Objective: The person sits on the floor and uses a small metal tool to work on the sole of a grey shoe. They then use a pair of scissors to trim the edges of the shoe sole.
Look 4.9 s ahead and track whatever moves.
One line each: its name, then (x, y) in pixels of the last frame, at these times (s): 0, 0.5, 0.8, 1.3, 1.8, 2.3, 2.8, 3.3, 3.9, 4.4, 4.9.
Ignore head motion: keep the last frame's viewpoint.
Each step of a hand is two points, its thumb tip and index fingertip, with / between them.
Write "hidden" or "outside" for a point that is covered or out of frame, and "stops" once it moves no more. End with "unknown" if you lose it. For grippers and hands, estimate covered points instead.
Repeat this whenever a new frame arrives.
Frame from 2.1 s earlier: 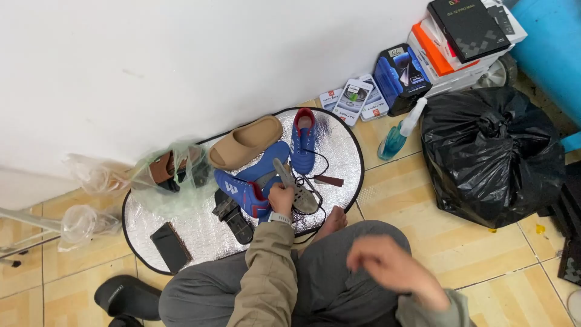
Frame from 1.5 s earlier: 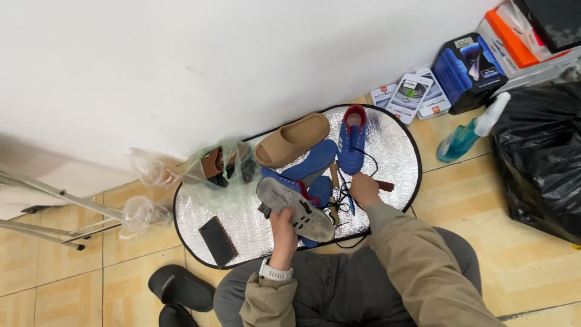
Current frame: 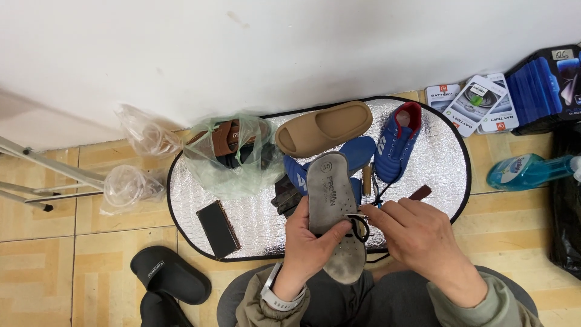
grey insole threaded with black lace: (334, 216) (331, 226) (331, 226) (328, 225) (318, 208) (341, 217) (379, 249) (363, 232) (363, 230) (361, 234) (359, 236)
small thin metal tool: (358, 216) (356, 223) (355, 225) (353, 223) (378, 203) (398, 202) (385, 213) (371, 227) (362, 223) (362, 228) (364, 229)
left hand: (346, 227)/(336, 200) (342, 232)/(335, 205) (343, 233)/(337, 203) (340, 233)/(335, 204) (331, 212)/(322, 199) (347, 223)/(328, 192) (367, 243)/(376, 228) (345, 229)/(359, 220) (346, 231)/(360, 220) (350, 237)/(362, 226) (348, 238)/(361, 228)
right hand: (385, 221)/(365, 207) (372, 229)/(358, 223) (370, 231)/(359, 223) (367, 231)/(355, 226) (395, 215)/(383, 202) (392, 215)/(384, 208) (409, 208)/(399, 205) (400, 237)/(377, 221) (389, 232)/(367, 219) (382, 228)/(369, 219) (382, 236)/(371, 226)

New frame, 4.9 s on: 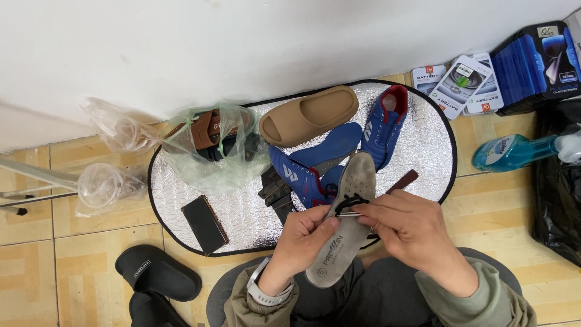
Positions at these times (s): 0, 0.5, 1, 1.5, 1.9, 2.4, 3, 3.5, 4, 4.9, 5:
right hand: (369, 221)/(357, 210) (366, 223)/(354, 214) (372, 221)/(352, 207) (370, 219)/(350, 205) (373, 224)/(353, 213) (368, 223)/(353, 212) (374, 223)/(355, 211) (377, 219)/(359, 209) (373, 220)/(355, 210) (378, 226)/(348, 214) (380, 226)/(353, 212)

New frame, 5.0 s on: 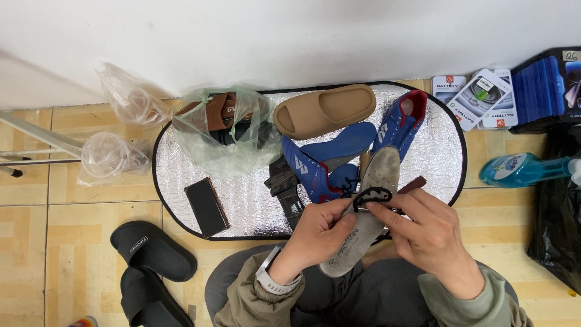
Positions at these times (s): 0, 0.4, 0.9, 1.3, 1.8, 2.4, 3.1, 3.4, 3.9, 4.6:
right hand: (396, 223)/(372, 208) (390, 219)/(372, 206) (382, 218)/(379, 213) (380, 216)/(374, 207) (381, 220)/(377, 212) (381, 217)/(376, 211) (387, 216)/(374, 206) (385, 219)/(377, 212) (388, 219)/(375, 211) (390, 219)/(376, 205)

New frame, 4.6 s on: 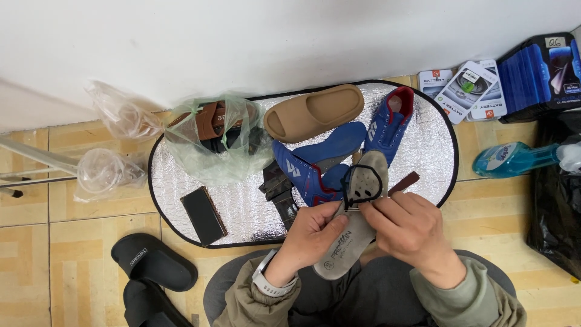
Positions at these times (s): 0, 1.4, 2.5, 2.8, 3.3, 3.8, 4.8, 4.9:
grey insole threaded with black lace: (357, 215) (355, 214) (349, 220) (348, 214) (345, 189) (349, 187) (350, 193) (350, 193)
small thin metal tool: (354, 209) (352, 208) (355, 205) (354, 206) (351, 195) (347, 197) (351, 201) (350, 202)
left hand: (343, 220)/(354, 220) (343, 219)/(354, 216) (341, 220)/(349, 221) (340, 217)/(351, 207) (335, 205)/(343, 194) (340, 207)/(344, 209) (338, 208)/(350, 198) (338, 209)/(350, 195)
right hand: (380, 216)/(365, 203) (380, 213)/(362, 201) (370, 211)/(360, 203) (373, 212)/(361, 199) (365, 210)/(355, 189) (364, 213)/(355, 193) (368, 211)/(356, 200) (363, 210)/(356, 199)

